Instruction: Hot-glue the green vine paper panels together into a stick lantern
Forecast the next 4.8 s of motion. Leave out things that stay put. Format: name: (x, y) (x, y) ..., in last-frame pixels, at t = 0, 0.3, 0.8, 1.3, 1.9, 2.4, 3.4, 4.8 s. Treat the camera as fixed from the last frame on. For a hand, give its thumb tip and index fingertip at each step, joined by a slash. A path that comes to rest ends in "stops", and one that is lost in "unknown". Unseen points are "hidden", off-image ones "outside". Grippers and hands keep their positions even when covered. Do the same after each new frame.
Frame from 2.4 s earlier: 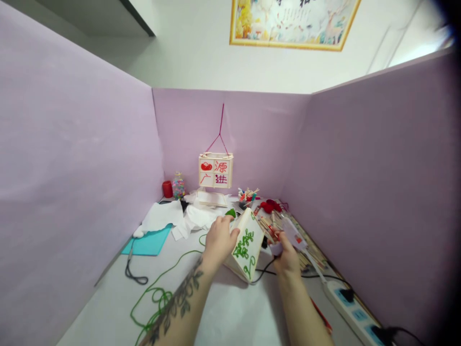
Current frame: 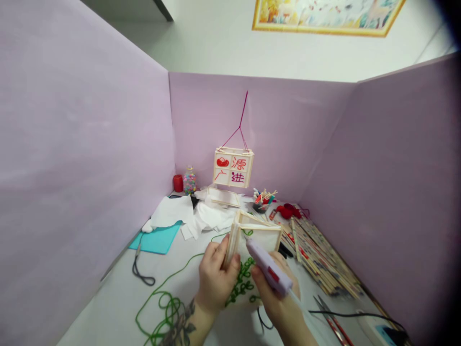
stick lantern with green vine paper panels: (251, 252) (253, 253) (252, 253) (252, 253) (252, 252) (252, 252) (251, 252) (239, 254)
lavender hot glue gun: (269, 268) (271, 266) (270, 267) (268, 268) (266, 268) (268, 270) (268, 268) (283, 259)
left hand: (233, 253)/(229, 236) (235, 256)/(232, 237) (235, 257)/(233, 238) (235, 257)/(233, 239) (234, 256)/(232, 238) (235, 256)/(232, 238) (234, 256)/(231, 239) (225, 246)/(220, 233)
right hand: (253, 266)/(254, 271) (255, 263)/(253, 263) (254, 263)/(254, 266) (253, 263)/(253, 267) (252, 265)/(251, 263) (252, 264)/(251, 258) (252, 263)/(251, 260) (281, 264)/(269, 276)

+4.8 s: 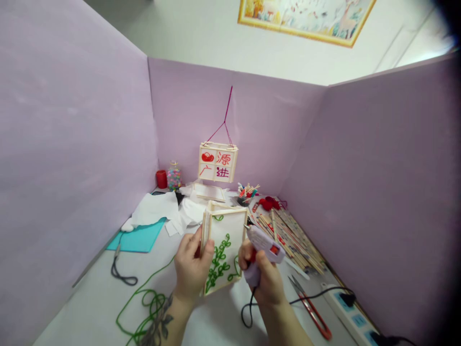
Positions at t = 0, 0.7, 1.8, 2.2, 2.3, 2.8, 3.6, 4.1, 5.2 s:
stick lantern with green vine paper panels: (223, 246) (224, 246) (236, 228) stops
lavender hot glue gun: (262, 247) (262, 246) (251, 258) (247, 258) (246, 259) (246, 258) (255, 245) (257, 250) (251, 243)
left hand: (210, 240)/(204, 228) (210, 240)/(207, 228) (226, 288)/(229, 256) (233, 293)/(233, 250) (233, 287)/(232, 247) (233, 281)/(233, 244) (210, 257)/(202, 229) (222, 247)/(221, 252) (218, 243)/(219, 249)
right hand: (260, 252)/(250, 264) (257, 249)/(251, 268) (235, 260)/(234, 256) (233, 257)/(229, 245) (232, 258)/(228, 249) (232, 258)/(229, 252) (253, 242)/(245, 258) (267, 249)/(256, 268) (248, 247)/(236, 249)

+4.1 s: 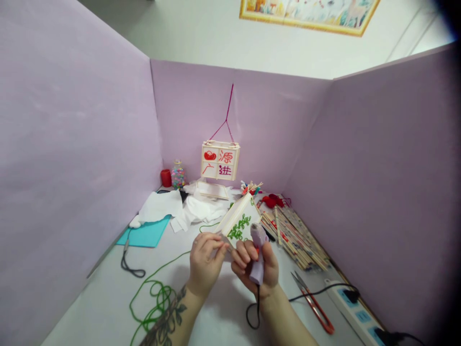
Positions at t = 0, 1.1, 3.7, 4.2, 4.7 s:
lavender hot glue gun: (258, 245) (252, 238) (245, 251) (246, 252) (263, 230)
right hand: (267, 244)/(257, 262) (250, 241)/(238, 244) (238, 251)/(240, 240) (239, 249)/(239, 248) (251, 236)/(248, 237)

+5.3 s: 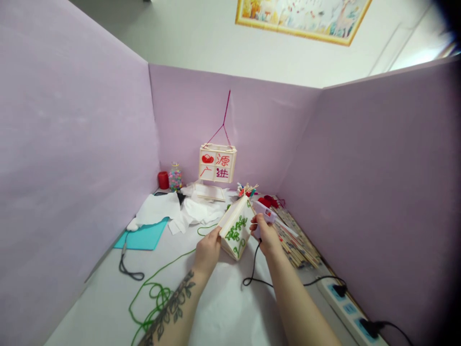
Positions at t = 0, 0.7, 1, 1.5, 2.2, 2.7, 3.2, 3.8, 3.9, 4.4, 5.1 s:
stick lantern with green vine paper panels: (236, 228) (235, 239) (235, 239) (231, 252) (222, 259) (223, 260) (225, 261) stops
lavender hot glue gun: (264, 213) (285, 225) (314, 233) (270, 279) (141, 258) (135, 263) (138, 264) (137, 272) (136, 273) (134, 281) (141, 281)
left hand: (217, 238)/(221, 227) (223, 223)/(223, 226) (240, 217)/(234, 214) (216, 234)/(215, 229) (209, 245)/(201, 227) (210, 245)/(202, 227) (212, 248)/(203, 228) (212, 250)/(202, 227) stops
right hand: (258, 213)/(255, 220) (267, 222)/(260, 219) (269, 224)/(261, 224) (236, 238)/(233, 238) (214, 240)/(217, 234) (214, 241)/(217, 234) (217, 243)/(219, 242) (218, 245)/(221, 243) (218, 245)/(221, 243) (219, 250)/(221, 240) (221, 250)/(222, 241)

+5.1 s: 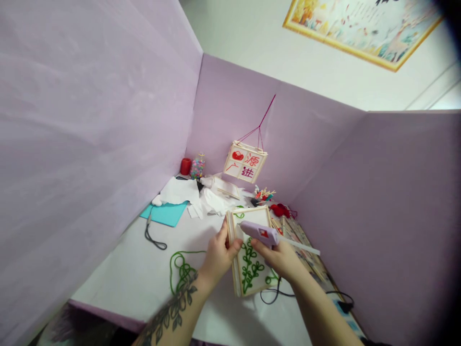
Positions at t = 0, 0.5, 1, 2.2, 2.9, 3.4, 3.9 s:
stick lantern with green vine paper panels: (251, 251) (251, 251) (251, 251) (163, 225) (206, 278) (179, 264) (229, 271)
lavender hot glue gun: (261, 233) (257, 233) (257, 235) (288, 284) (295, 308) stops
short piece of green yarn: hidden hidden hidden (220, 261) (218, 261) (216, 261) (232, 252)
left hand: (241, 239)/(228, 217) (241, 239)/(228, 216) (240, 239)/(227, 216) (153, 239)/(142, 225) (181, 258)/(171, 231) (158, 254)/(145, 230) (218, 267)/(204, 238)
right hand: (251, 239)/(248, 231) (250, 239)/(247, 233) (251, 242)/(249, 238) (262, 283)/(259, 267) (239, 256)/(233, 262) (223, 267)/(219, 268) (237, 255)/(239, 261)

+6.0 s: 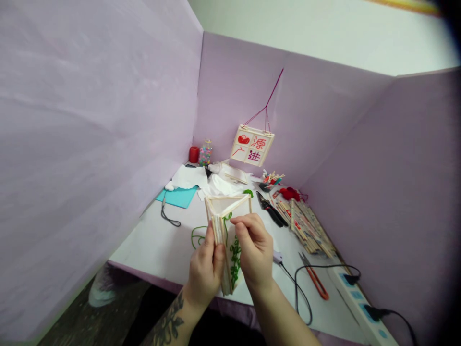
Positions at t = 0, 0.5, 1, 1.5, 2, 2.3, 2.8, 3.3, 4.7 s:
short piece of green yarn: (226, 230) (221, 231) (217, 229) (217, 233) (217, 233) (217, 233) (220, 231) stops
left hand: (218, 247)/(211, 222) (213, 245)/(206, 221) (208, 246)/(204, 223) (209, 247)/(203, 223) (209, 247)/(203, 224) (208, 247)/(203, 223) (213, 249)/(208, 225) stops
right hand: (237, 222)/(229, 223) (238, 229)/(234, 231) (226, 238)/(216, 227) (249, 244)/(248, 237) (246, 243)/(240, 254) (231, 241)/(231, 250) (225, 239)/(224, 244) (232, 234)/(227, 237) (245, 244)/(247, 252)

